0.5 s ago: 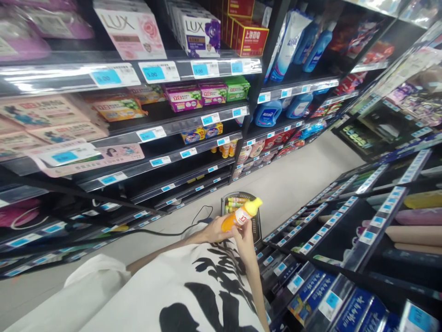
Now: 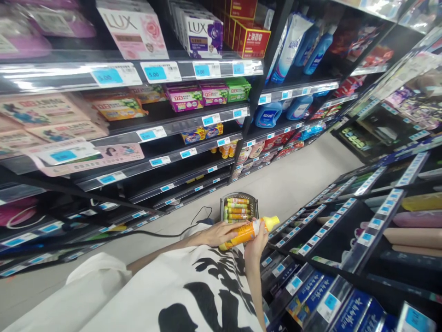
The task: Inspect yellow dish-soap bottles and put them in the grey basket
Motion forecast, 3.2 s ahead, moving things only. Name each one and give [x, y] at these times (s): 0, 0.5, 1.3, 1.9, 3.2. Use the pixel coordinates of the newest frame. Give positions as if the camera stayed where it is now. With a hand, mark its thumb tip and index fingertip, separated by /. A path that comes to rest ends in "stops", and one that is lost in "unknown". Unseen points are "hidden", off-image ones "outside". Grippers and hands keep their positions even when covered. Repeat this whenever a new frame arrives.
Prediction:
yellow dish-soap bottle: [247, 233] [248, 235] [251, 232] [240, 226] [218, 192]
left hand: [237, 234]/[246, 225] [238, 238]/[245, 228] [242, 241]/[248, 226] [237, 232]/[242, 219] [224, 194]/[223, 188]
right hand: [263, 222]/[259, 219] [265, 222]/[260, 223] [254, 222]/[259, 220] [231, 223]/[241, 216] [230, 206]/[232, 203]

